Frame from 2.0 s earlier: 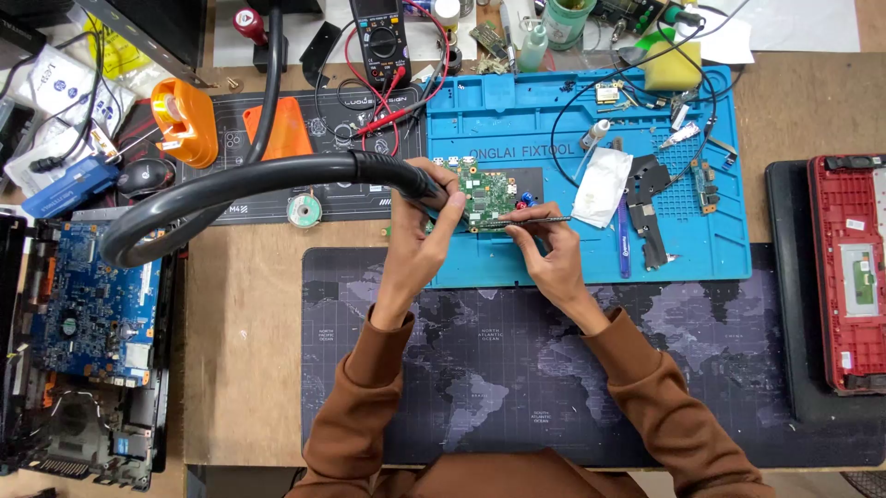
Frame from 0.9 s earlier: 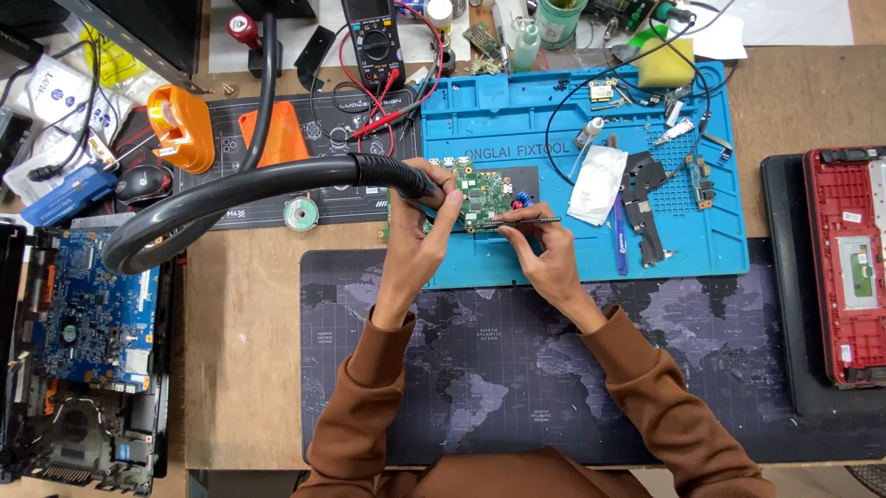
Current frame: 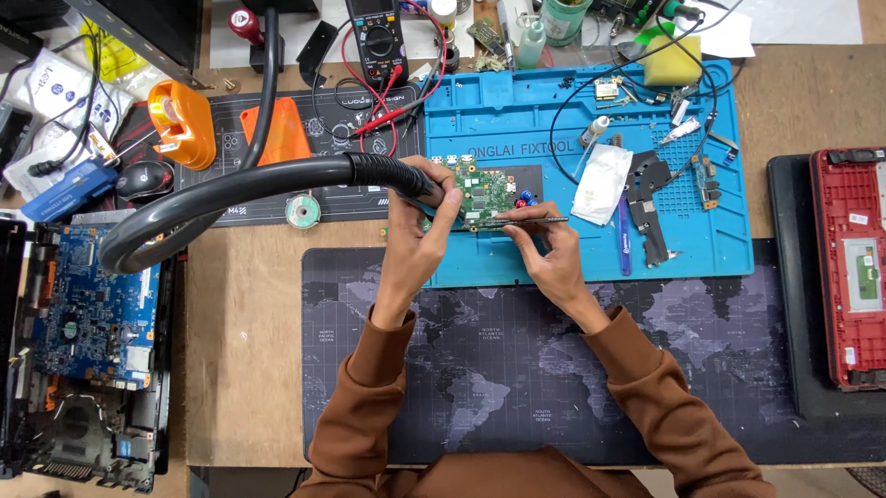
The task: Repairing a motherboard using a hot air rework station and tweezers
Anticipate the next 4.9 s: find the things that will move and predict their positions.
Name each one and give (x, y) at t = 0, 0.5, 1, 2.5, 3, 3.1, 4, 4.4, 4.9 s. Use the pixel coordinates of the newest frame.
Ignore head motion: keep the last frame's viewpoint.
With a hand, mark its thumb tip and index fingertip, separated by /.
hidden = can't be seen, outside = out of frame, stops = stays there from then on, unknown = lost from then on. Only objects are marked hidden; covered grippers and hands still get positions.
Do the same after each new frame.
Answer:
hot air gun with black hose: (419, 185) (404, 157) (403, 89) (393, 101) (401, 174) (410, 179) (425, 185) stops
metal tweezers: (530, 221) (537, 159) (506, 106) (507, 108) (539, 214) (537, 218) (528, 227) stops
left hand: (452, 188)/(445, 180) (426, 143)/(403, 129) (424, 76)/(400, 65) (416, 91)/(395, 76) (433, 169)/(411, 149) (443, 180)/(424, 162) (455, 191)/(448, 184) stops
right hand: (509, 225)/(510, 216) (519, 169)/(519, 158) (492, 113)/(495, 102) (490, 114)/(494, 105) (517, 216)/(517, 208) (515, 221)/(514, 214) (507, 228)/(508, 222) stops

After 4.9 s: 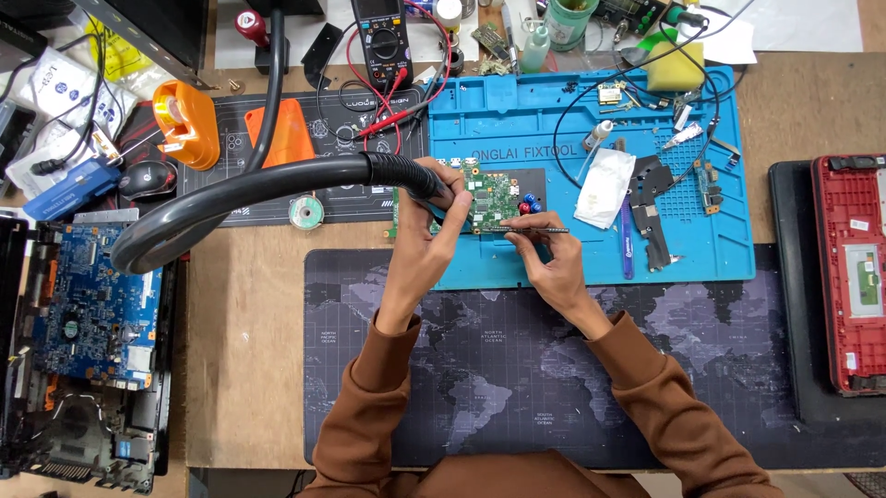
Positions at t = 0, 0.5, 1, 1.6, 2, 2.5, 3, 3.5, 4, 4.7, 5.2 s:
hot air gun with black hose: (431, 185) (415, 181) (393, 105) (391, 100) (384, 150) (438, 179) (442, 176) (443, 182) (455, 181) stops
metal tweezers: (533, 230) (549, 212) (511, 105) (503, 99) (553, 171) (537, 215) (533, 215) (533, 219) (534, 218) (546, 218) (550, 219)
left hand: (461, 193)/(455, 187) (443, 181)/(430, 166) (406, 89)/(379, 82) (407, 82)/(383, 72) (402, 130)/(371, 113) (476, 188)/(465, 177) (475, 184)/(469, 177) (474, 188)/(470, 191) (486, 188)/(481, 194) stops
right hand: (511, 231)/(512, 225) (530, 214)/(530, 204) (497, 111)/(501, 100) (490, 105)/(493, 97) (530, 179)/(531, 169) (519, 218)/(520, 210) (516, 220)/(516, 211) (515, 222)/(515, 214) (517, 222)/(517, 213) (526, 219)/(530, 211) (531, 217)/(533, 212)

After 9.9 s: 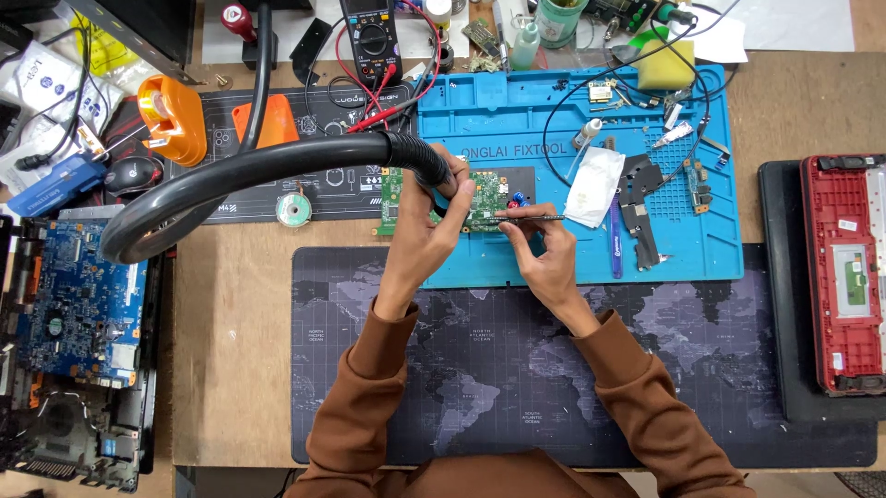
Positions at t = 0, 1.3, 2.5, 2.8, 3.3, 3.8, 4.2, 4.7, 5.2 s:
hot air gun with black hose: (433, 170) (436, 175) (434, 170) (433, 171) (419, 181) (436, 179) stops
left hand: (467, 179)/(458, 187) (471, 181)/(463, 188) (467, 182)/(459, 187) (466, 183)/(459, 186) (454, 192)/(447, 193) (469, 188)/(461, 193) stops

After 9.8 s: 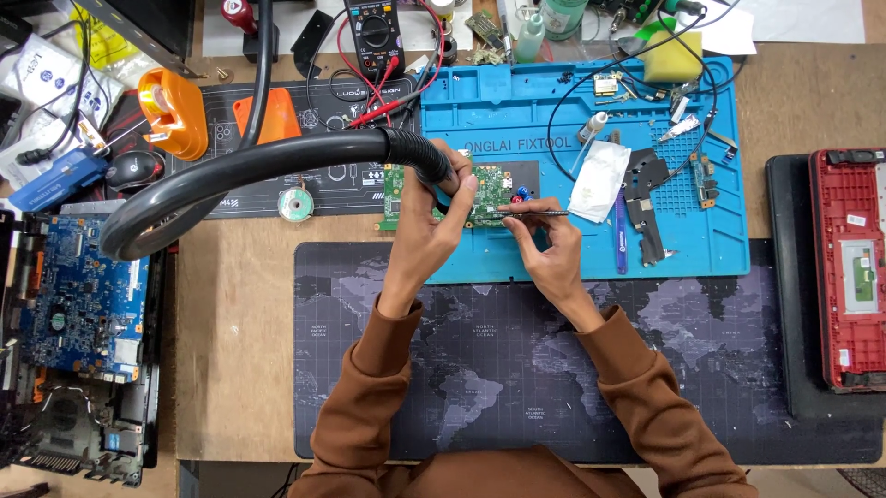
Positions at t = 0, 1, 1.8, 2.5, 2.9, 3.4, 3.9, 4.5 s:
hot air gun with black hose: (436, 167) (436, 168) (436, 168) (446, 165) (439, 166) (439, 169) (437, 174) (416, 172)
metal tweezers: (530, 213) (529, 214) (529, 213) (532, 215) (529, 217) (542, 213) (664, 143) (572, 203)
flux syringe: (592, 126) (592, 126) (592, 126) (592, 126) (592, 126) (592, 126) (592, 126) (536, 191)
left hand: (468, 178)/(462, 184) (468, 178)/(460, 181) (468, 179)/(460, 182) (476, 177)/(468, 182) (471, 174)/(462, 180) (471, 174)/(465, 180) (471, 179)/(464, 179) (454, 179)/(442, 177)
right hand: (505, 217)/(510, 210) (506, 216)/(508, 211) (503, 217)/(508, 210) (509, 215)/(513, 210) (505, 218)/(509, 213) (521, 211)/(520, 209) (628, 132)/(630, 127) (534, 201)/(538, 181)

